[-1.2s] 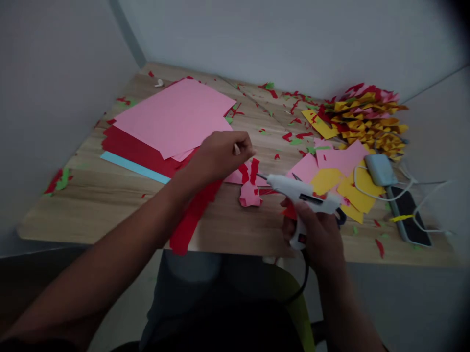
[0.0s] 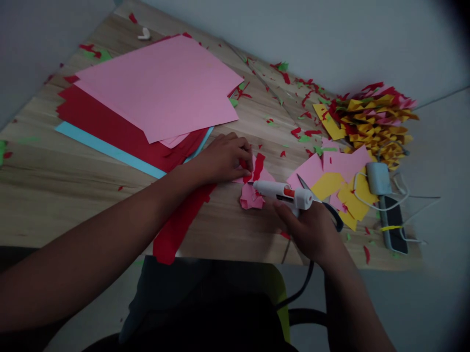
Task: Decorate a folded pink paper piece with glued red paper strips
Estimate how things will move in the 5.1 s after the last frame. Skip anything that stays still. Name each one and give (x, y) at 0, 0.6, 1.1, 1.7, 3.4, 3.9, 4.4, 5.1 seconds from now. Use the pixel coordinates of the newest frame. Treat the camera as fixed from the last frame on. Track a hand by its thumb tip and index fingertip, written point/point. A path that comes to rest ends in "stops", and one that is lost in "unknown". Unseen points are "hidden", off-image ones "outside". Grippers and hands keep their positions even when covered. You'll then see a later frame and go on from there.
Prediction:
white hot glue gun: (286, 195) (294, 200) (302, 196) (296, 199) outside stops
right hand: (275, 202)/(272, 204) (282, 208)/(277, 211) (289, 203)/(292, 219) (284, 207)/(292, 223) (274, 198)/(276, 185) (275, 193)/(274, 194) (271, 192)/(270, 193) (275, 190)/(278, 192)

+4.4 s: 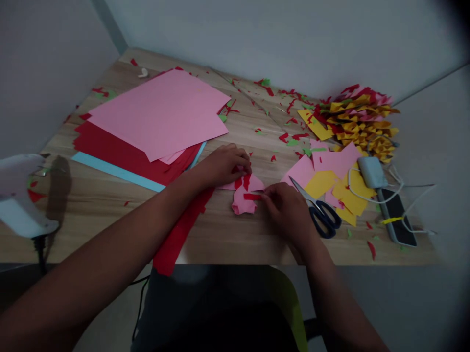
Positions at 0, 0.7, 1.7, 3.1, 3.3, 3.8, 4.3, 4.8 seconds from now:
thin red paper strip: (256, 197) (260, 202) (268, 185) (251, 192) stops
left hand: (245, 174)/(248, 176) (250, 167)/(257, 168) (266, 179)/(259, 179) (226, 118)/(218, 127) (217, 105)/(209, 125) (247, 180)/(247, 176) (246, 184)/(250, 177) (246, 186)/(250, 178)
right hand: (264, 195)/(264, 197) (266, 193)/(269, 194) (266, 188)/(268, 187) (253, 194)/(256, 202) (253, 193)/(256, 202) (250, 195)/(256, 203) (250, 195)/(256, 203) (252, 193)/(259, 205)

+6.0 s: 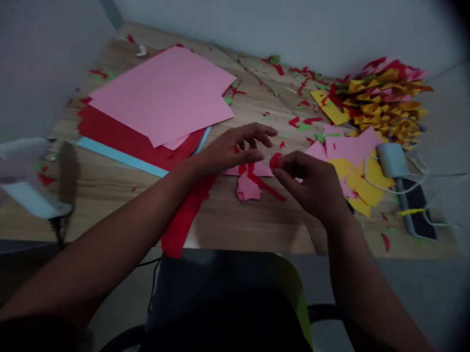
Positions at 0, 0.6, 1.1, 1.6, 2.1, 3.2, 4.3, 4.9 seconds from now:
thin red paper strip: (275, 160) (257, 132) (249, 164) (242, 179) (240, 182) (237, 185) stops
dark-handled scissors: (348, 206) (348, 206) (348, 206) (348, 206) (348, 206) (348, 206) (324, 193) (323, 209)
left hand: (271, 157)/(271, 146) (269, 139)/(259, 136) (244, 167)/(237, 177) (238, 182)/(228, 193) (234, 179)/(229, 179) (247, 172)/(246, 166) (250, 169)/(247, 169) (253, 170)/(249, 171)
right hand: (277, 173)/(281, 175) (267, 143)/(266, 132) (257, 155)/(260, 165) (253, 171)/(257, 176) (252, 173)/(255, 175) (259, 159)/(258, 160) (326, 204)/(323, 193) (325, 219)/(317, 194)

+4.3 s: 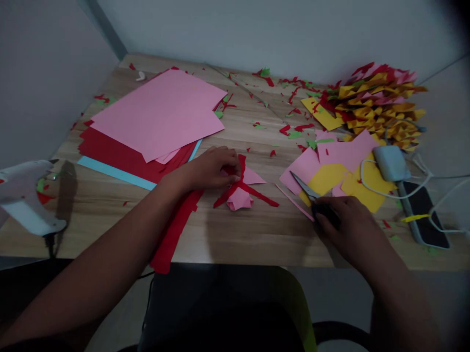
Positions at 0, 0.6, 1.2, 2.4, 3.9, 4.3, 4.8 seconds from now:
dark-handled scissors: (316, 200) (311, 219) (275, 215) (272, 212) (301, 161) stops
left hand: (239, 179)/(236, 179) (240, 180)/(238, 181) (240, 180)/(239, 182) (236, 175)/(236, 177) (231, 145)/(229, 148) (228, 144)/(221, 155) (235, 159)/(230, 165)
right hand: (319, 212)/(317, 200) (315, 229)/(307, 202) (272, 221)/(270, 208) (267, 216)/(265, 206) (255, 147)/(257, 154) (237, 170)/(234, 168) (234, 171)/(232, 174)

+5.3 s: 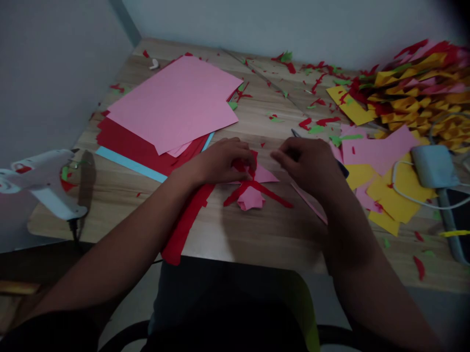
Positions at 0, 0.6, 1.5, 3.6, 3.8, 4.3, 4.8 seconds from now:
left hand: (249, 175)/(252, 172) (247, 178)/(249, 169) (192, 222)/(175, 230) (164, 218)/(161, 245) (143, 223)/(163, 253) unknown
right hand: (275, 153)/(279, 159) (262, 177)/(260, 179) (247, 179)/(259, 181) unknown

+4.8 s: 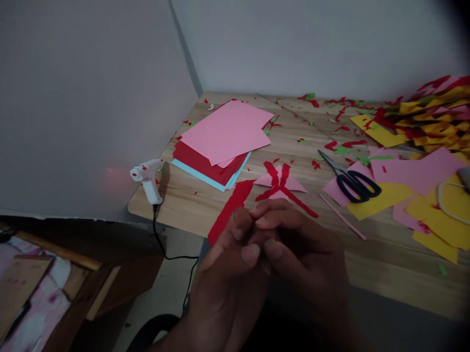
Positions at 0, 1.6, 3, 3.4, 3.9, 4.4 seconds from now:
dark-handled scissors: (350, 180) (350, 180) (319, 146) (301, 159) stops
wide red paper piece: (231, 209) (231, 209) (280, 128) (286, 146) (282, 146) (287, 138)
left hand: (258, 248)/(268, 242) (161, 185)/(151, 187) (292, 111)/(279, 128) (289, 139)/(283, 149) (283, 145)/(275, 153) (289, 124)/(277, 138)
right hand: (258, 243)/(258, 231) (364, 216)/(363, 200) (301, 146)/(308, 136) (285, 163)/(291, 147) (291, 161)/(291, 155) unknown

